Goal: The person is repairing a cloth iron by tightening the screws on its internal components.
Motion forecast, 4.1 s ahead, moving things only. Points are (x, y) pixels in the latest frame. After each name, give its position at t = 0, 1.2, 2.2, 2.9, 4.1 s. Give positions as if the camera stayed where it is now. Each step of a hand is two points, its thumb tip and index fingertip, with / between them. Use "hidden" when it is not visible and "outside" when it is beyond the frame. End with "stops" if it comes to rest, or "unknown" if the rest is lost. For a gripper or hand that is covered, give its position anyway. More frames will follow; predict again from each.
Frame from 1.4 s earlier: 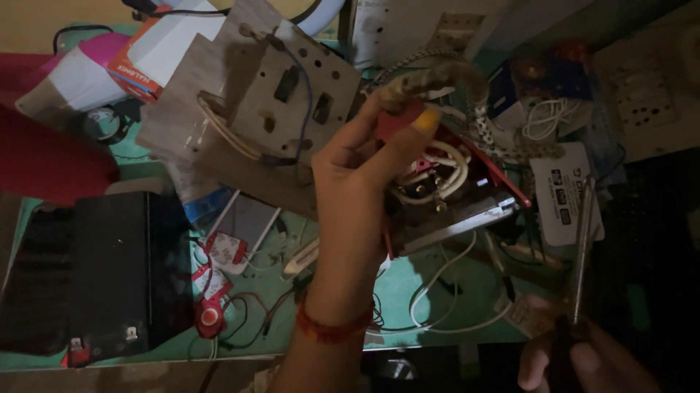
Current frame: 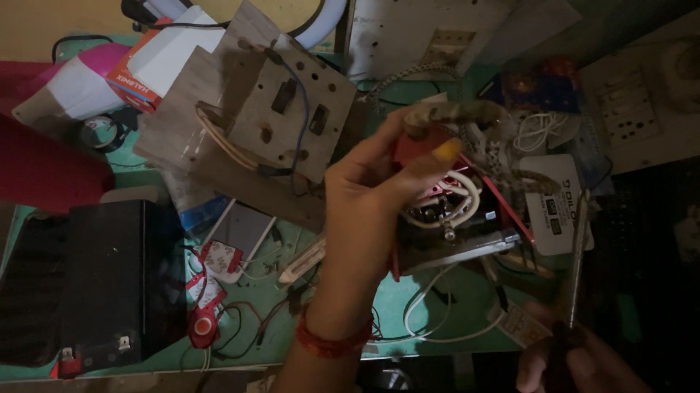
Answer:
red clothes iron with braided cord: (451, 207) (459, 212) (403, 215) (442, 185) (456, 179)
long screwdriver with dark handle: (573, 303) (592, 304) (607, 300) (624, 305) (502, 357)
left hand: (437, 158)/(430, 112) (454, 176)/(441, 114) (394, 202)/(359, 126) (495, 257)/(454, 172) (519, 237)/(508, 204)
right hand: (574, 343)/(548, 314) (585, 341)/(560, 314) (609, 335)/(572, 312) (625, 338)/(582, 310) outside/(532, 376)

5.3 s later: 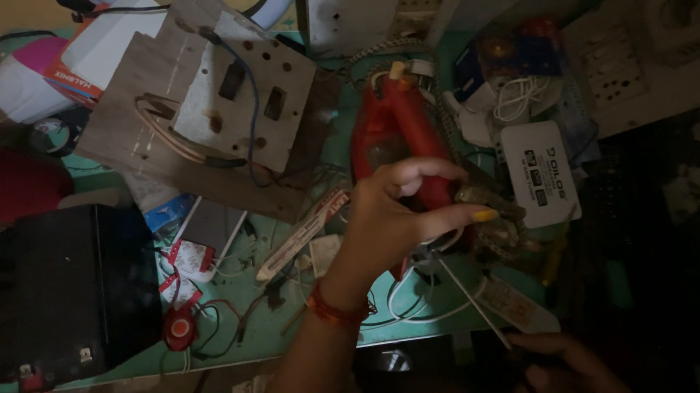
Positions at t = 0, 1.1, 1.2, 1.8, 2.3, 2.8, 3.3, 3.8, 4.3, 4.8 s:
red clothes iron with braided cord: (405, 153) (403, 156) (400, 156) (397, 159) (390, 156) (390, 151) (386, 148) (383, 146) stops
long screwdriver with dark handle: (497, 331) (452, 318) (454, 316) (458, 317) (454, 314) (451, 311) (443, 310) (445, 307) (448, 306) (448, 302)
left hand: (476, 215)/(463, 179) (473, 225)/(459, 185) (474, 228)/(459, 178) (481, 235)/(444, 162) (436, 179)/(440, 171) (428, 173)/(434, 162) (427, 170)/(431, 157) (425, 167)/(430, 156) stops
right hand: (530, 363)/(522, 348) (475, 348)/(447, 343) (476, 345)/(451, 342) (477, 334)/(459, 352) (478, 335)/(462, 339) (458, 328)/(450, 337) (468, 331)/(442, 331) (447, 332)/(441, 322) (472, 328)/(445, 326) (464, 326)/(454, 338)

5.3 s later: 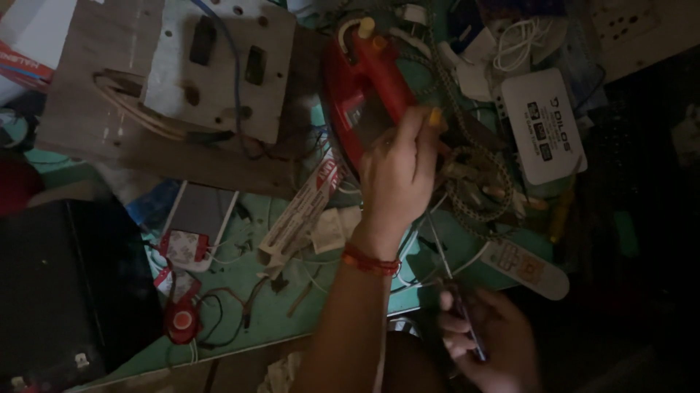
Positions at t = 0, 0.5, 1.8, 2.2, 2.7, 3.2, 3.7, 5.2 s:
long screwdriver with dark handle: (448, 272) (447, 268) (450, 265) (449, 265) (447, 266) (443, 262) (447, 261) (472, 203)
left hand: (428, 125)/(431, 113) (428, 121)/(432, 106) (423, 119)/(429, 102) (424, 119)/(428, 105) (423, 118)/(427, 102) (422, 118)/(425, 105) (423, 115)/(428, 98) (424, 119)/(434, 105)
right hand: (482, 289)/(450, 286) (468, 292)/(447, 287) (456, 285)/(454, 281) (484, 278)/(453, 279) (466, 285)/(442, 288) (470, 279)/(451, 273) (455, 282)/(449, 280) (421, 211)/(430, 202)

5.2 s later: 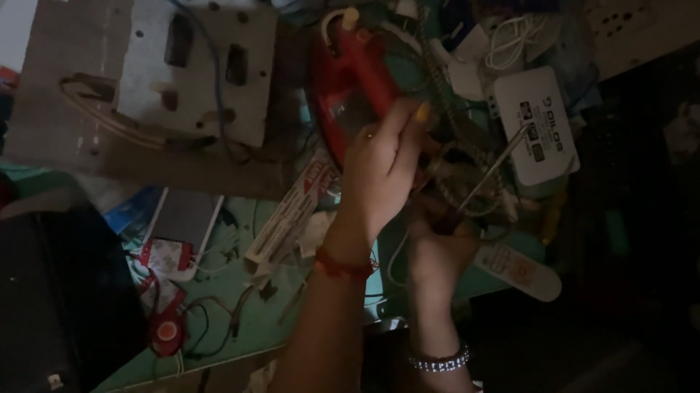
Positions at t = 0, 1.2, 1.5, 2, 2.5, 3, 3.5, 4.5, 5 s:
long screwdriver with dark handle: (465, 203) (464, 205) (464, 201) (469, 199) (469, 223) (455, 203) (459, 198) (465, 195) (518, 247)
right hand: (413, 212)/(422, 201) (406, 209)/(420, 198) (405, 206)/(417, 194) (408, 210)/(421, 201) (408, 218)/(411, 219) (400, 199)/(394, 196) (400, 204)/(399, 203) (407, 203)/(411, 204) (496, 252)/(460, 242)

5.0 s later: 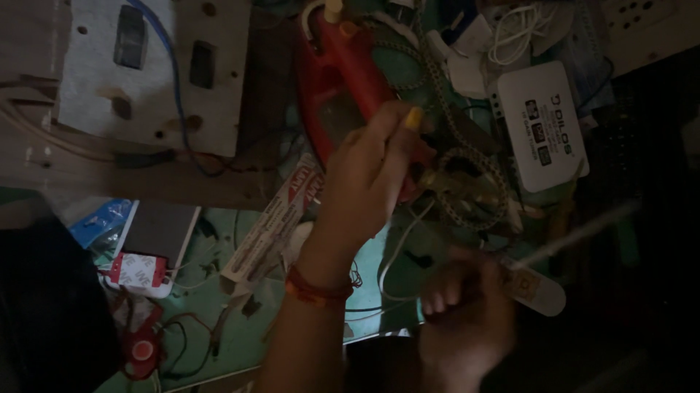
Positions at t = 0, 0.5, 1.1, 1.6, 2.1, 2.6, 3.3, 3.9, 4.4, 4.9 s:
long screwdriver with dark handle: (523, 263) (458, 303) (454, 285) (453, 281) (453, 280) (450, 282) (445, 281) (432, 281) stops
left hand: (405, 126)/(419, 114) (409, 128)/(421, 116) (409, 125)/(421, 114) (410, 126)/(423, 114) (411, 128)/(423, 117) (410, 130)/(421, 114) (406, 125)/(413, 106) (406, 122)/(414, 104) (403, 124)/(407, 97) (400, 120)/(404, 98)
right hand: (499, 268)/(460, 255) (484, 316)/(474, 322) (479, 292)/(473, 328) (472, 284)/(469, 322) (473, 283)/(470, 324) (475, 286)/(457, 313) (476, 298)/(448, 296) (438, 304)/(435, 286) (440, 296)/(429, 285) (463, 306)/(437, 292)

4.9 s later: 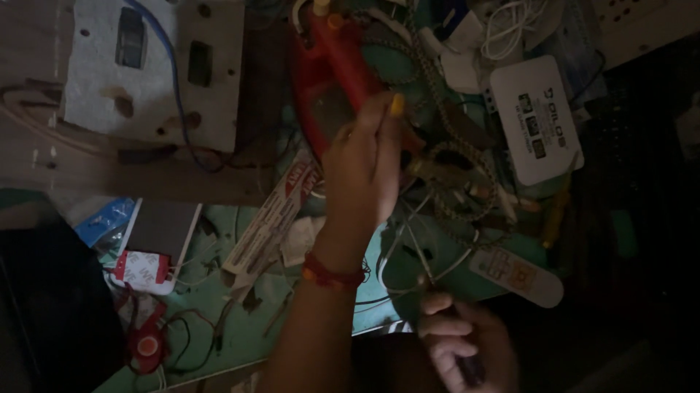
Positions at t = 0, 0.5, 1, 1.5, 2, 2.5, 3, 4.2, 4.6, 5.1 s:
long screwdriver with dark handle: (428, 274) (428, 270) (422, 274) (426, 274) (426, 269) (410, 266) (425, 270) (419, 274) (429, 269) (425, 272)
left hand: (391, 116)/(395, 94) (392, 111)/(401, 92) (394, 111)/(405, 92) (392, 110)/(406, 92) (394, 110)/(404, 91) (394, 110)/(408, 97) stops
right hand: (460, 301)/(434, 287) (456, 289)/(425, 276) (424, 295)/(430, 280) (456, 289)/(421, 283) (453, 286)/(414, 266) (412, 300)/(413, 275) (459, 298)/(424, 277) (441, 291)/(414, 307) (458, 290)/(426, 276) (446, 290)/(427, 277)

